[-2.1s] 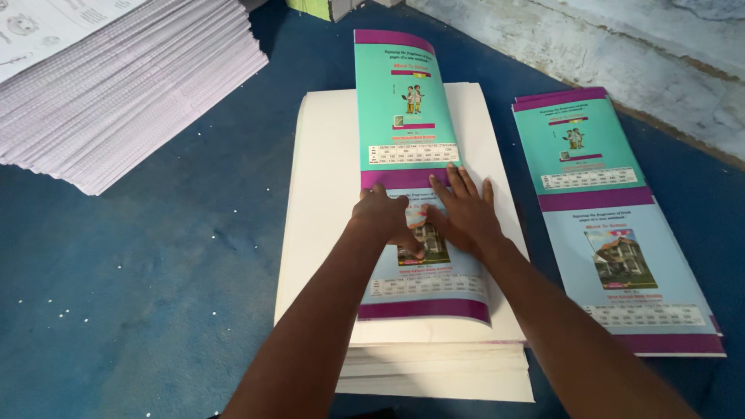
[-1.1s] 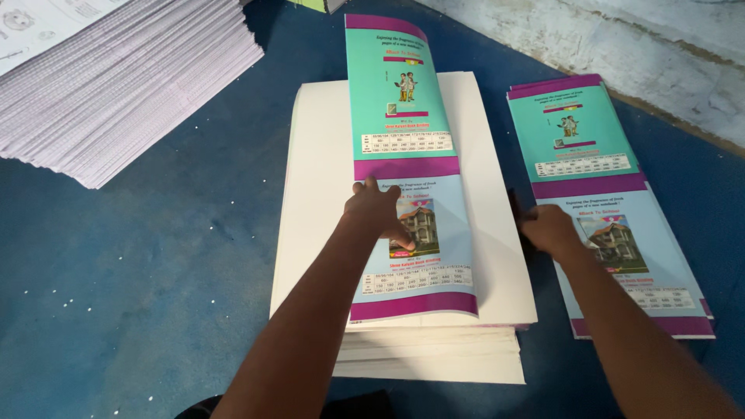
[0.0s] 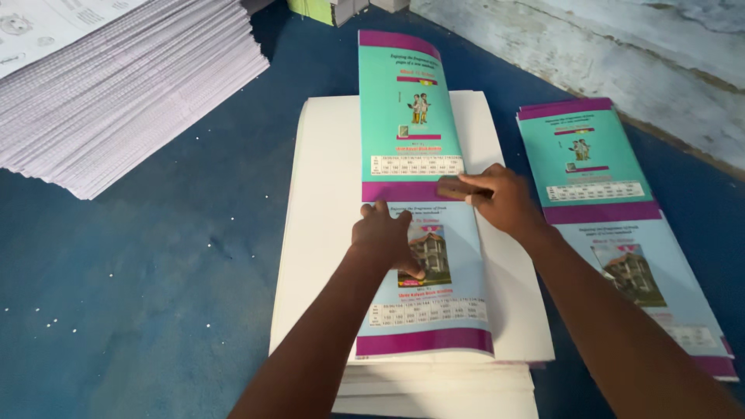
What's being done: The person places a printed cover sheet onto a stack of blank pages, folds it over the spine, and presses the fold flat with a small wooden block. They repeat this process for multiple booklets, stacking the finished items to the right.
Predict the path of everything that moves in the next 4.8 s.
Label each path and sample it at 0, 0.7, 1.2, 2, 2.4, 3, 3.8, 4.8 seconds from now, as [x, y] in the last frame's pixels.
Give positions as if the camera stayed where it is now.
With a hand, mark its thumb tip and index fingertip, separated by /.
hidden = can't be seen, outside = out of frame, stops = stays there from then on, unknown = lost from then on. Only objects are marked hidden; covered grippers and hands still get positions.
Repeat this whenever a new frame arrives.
small wooden block: [461, 189] [460, 132] [465, 108] [452, 131] [449, 166] [457, 221] [473, 315] [525, 261]
left hand: [417, 282]/[405, 217] [420, 294]/[403, 230] [423, 303]/[404, 232] [419, 301]/[403, 229] [416, 290]/[401, 226] [414, 277]/[401, 213] [417, 273]/[401, 207] [415, 273]/[394, 204]
right hand: [470, 199]/[462, 175] [466, 140]/[467, 122] [466, 120]/[475, 104] [457, 143]/[456, 121] [457, 177]/[454, 155] [464, 235]/[454, 212] [486, 323]/[468, 299] [529, 258]/[532, 249]

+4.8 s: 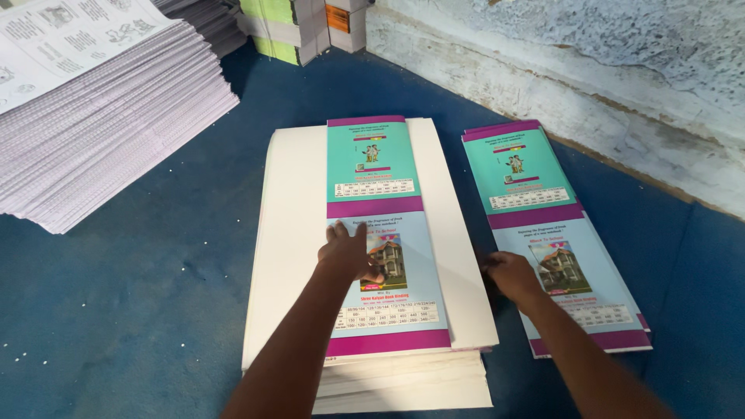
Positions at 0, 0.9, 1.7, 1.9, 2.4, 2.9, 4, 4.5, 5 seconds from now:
teal and purple printed cover sheet: [377, 212] [439, 208] [554, 226] [558, 229] [552, 226] stops
teal and purple printed cover sheet: [300, 228] [300, 228] [300, 228] [300, 228] [364, 232] [366, 231] [399, 228] [401, 234] [411, 222]
left hand: [383, 285]/[361, 222] [411, 251]/[393, 217] [260, 289]/[232, 278] [269, 291]/[238, 273] [275, 293]/[247, 273] [283, 293]/[251, 273] [302, 284]/[288, 263] [331, 290]/[314, 270] [354, 257]/[350, 254]
right hand: [487, 264]/[490, 257] [485, 245]/[495, 238] [608, 266]/[624, 248] [609, 275]/[629, 263] [461, 252]/[481, 253] [451, 264]/[474, 239] [494, 243]/[498, 213] [474, 214]/[480, 195] [416, 245]/[411, 210]

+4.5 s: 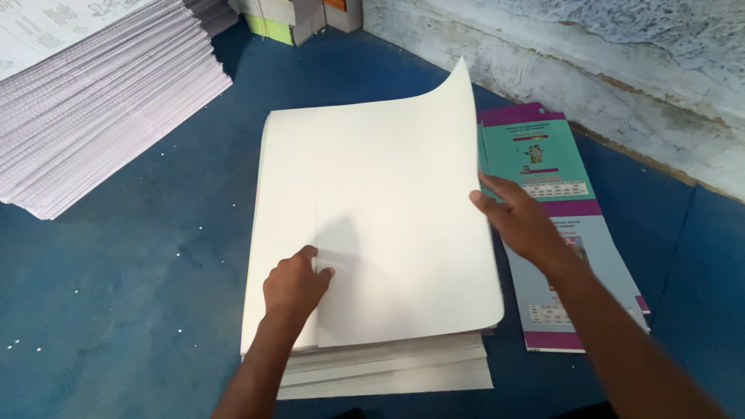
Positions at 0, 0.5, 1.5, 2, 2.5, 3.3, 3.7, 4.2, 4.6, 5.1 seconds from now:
teal and purple printed cover sheet: [402, 218] [411, 206] [367, 191] stops
left hand: [330, 275]/[312, 256] [353, 243]/[348, 240] [337, 224]/[342, 234] [346, 245]/[324, 241] [342, 244]/[320, 236] [336, 243]/[322, 222] [348, 240]/[345, 227] [336, 243]/[336, 229] [333, 243]/[335, 230] [353, 245]/[349, 224]
right hand: [475, 198]/[481, 179] [416, 230]/[411, 194] [373, 208]/[392, 167] [371, 218]/[387, 175] [367, 220]/[383, 176] [366, 223]/[382, 179] [364, 224]/[380, 179] [365, 225]/[380, 180] [364, 224]/[379, 180] [373, 209]/[385, 176]

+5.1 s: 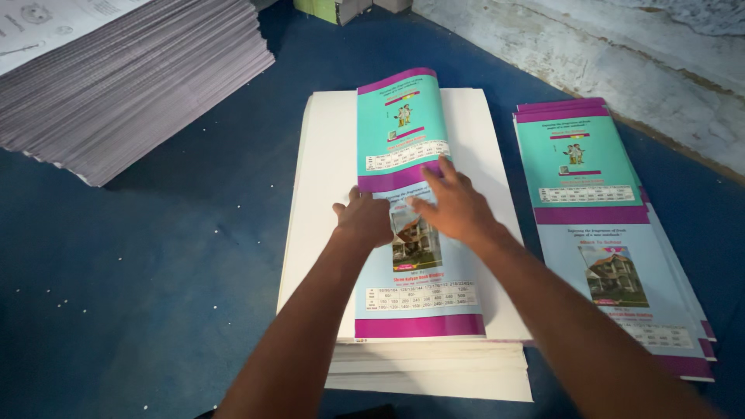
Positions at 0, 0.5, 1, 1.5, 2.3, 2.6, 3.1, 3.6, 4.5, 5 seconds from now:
teal and purple printed cover sheet: [411, 186] [410, 185] [408, 186] [408, 186] [408, 189] [406, 186] [408, 194] stops
small wooden block: hidden hidden hidden [526, 254] [438, 232] [452, 225] [446, 176] [441, 139] [446, 99] [437, 124]
left hand: [386, 236]/[383, 214] [400, 248]/[386, 210] [390, 247]/[405, 189] [391, 245]/[406, 193] [400, 252]/[404, 197] [399, 255]/[402, 197] [404, 262]/[403, 200] [406, 268]/[403, 204] [410, 266]/[404, 211] [408, 265]/[403, 210]
right hand: [410, 201]/[425, 167] [527, 236]/[537, 232] [531, 248]/[530, 252] [522, 254]/[525, 257] [457, 237]/[431, 222] [468, 235]/[446, 214] [459, 184]/[445, 163] [452, 149]/[440, 129] [450, 108]/[454, 94] [447, 135]/[438, 116]

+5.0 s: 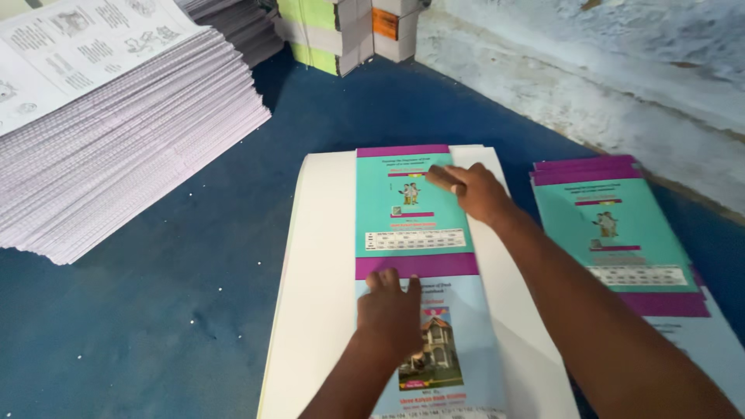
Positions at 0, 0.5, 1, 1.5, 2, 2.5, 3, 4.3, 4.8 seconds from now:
teal and purple printed cover sheet: [418, 267] [426, 293] [431, 312] [434, 312] [438, 317] [441, 319] [465, 330] [659, 287] [722, 359]
teal and purple printed cover sheet: [320, 282] [320, 282] [320, 282] [320, 282] [320, 282] [320, 282] [320, 282] [320, 282] [408, 284]
small wooden block: [445, 179] [451, 234] [459, 283] [479, 366] [487, 383] [554, 341] [557, 368] hidden hidden
left hand: [416, 347]/[410, 278] [415, 321]/[400, 271] [407, 313]/[397, 286] [400, 304]/[396, 282] [400, 309]/[395, 284] [400, 310]/[397, 281] [423, 318]/[415, 289] [297, 338]/[283, 311] [308, 348]/[266, 322]
right hand: [456, 188]/[445, 168] [462, 240]/[449, 216] [470, 288]/[452, 262] [488, 369]/[464, 342] [499, 388]/[478, 357] [551, 327]/[549, 310] [538, 301]/[534, 308] [738, 360]/outside [529, 313]/[549, 299]

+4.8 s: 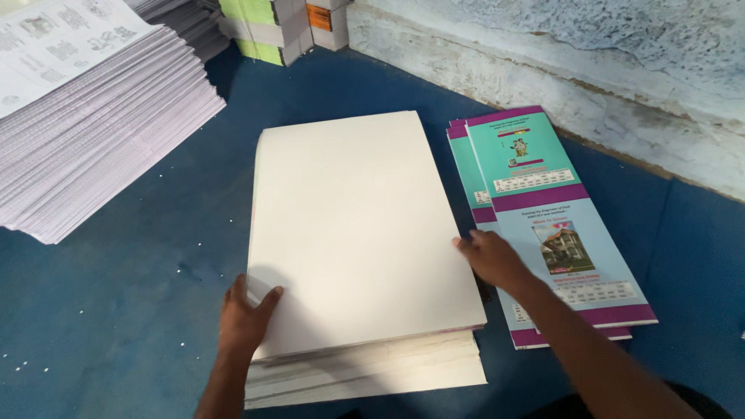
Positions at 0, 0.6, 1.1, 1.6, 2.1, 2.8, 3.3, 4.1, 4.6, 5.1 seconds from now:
teal and purple printed cover sheet: [355, 222] [357, 221] [358, 220] [360, 220] [357, 219] [356, 219] [357, 223] [399, 227] [384, 226] [382, 203]
left hand: [281, 291]/[242, 279] [284, 286]/[245, 274] [282, 286]/[255, 279] [259, 281]/[251, 280] [266, 284]/[248, 276] [265, 288]/[248, 276] [271, 296]/[268, 287] [313, 281]/[303, 269] [325, 283]/[338, 257] [334, 229]/[342, 248]
right hand: [456, 240]/[473, 231] [448, 249]/[461, 224] [446, 242]/[450, 223] [458, 240]/[456, 228] [445, 250]/[445, 235] [445, 253]/[448, 238] [450, 248]/[450, 232] [499, 205]/[491, 188] [433, 232]/[428, 200] [365, 260]/[361, 230]

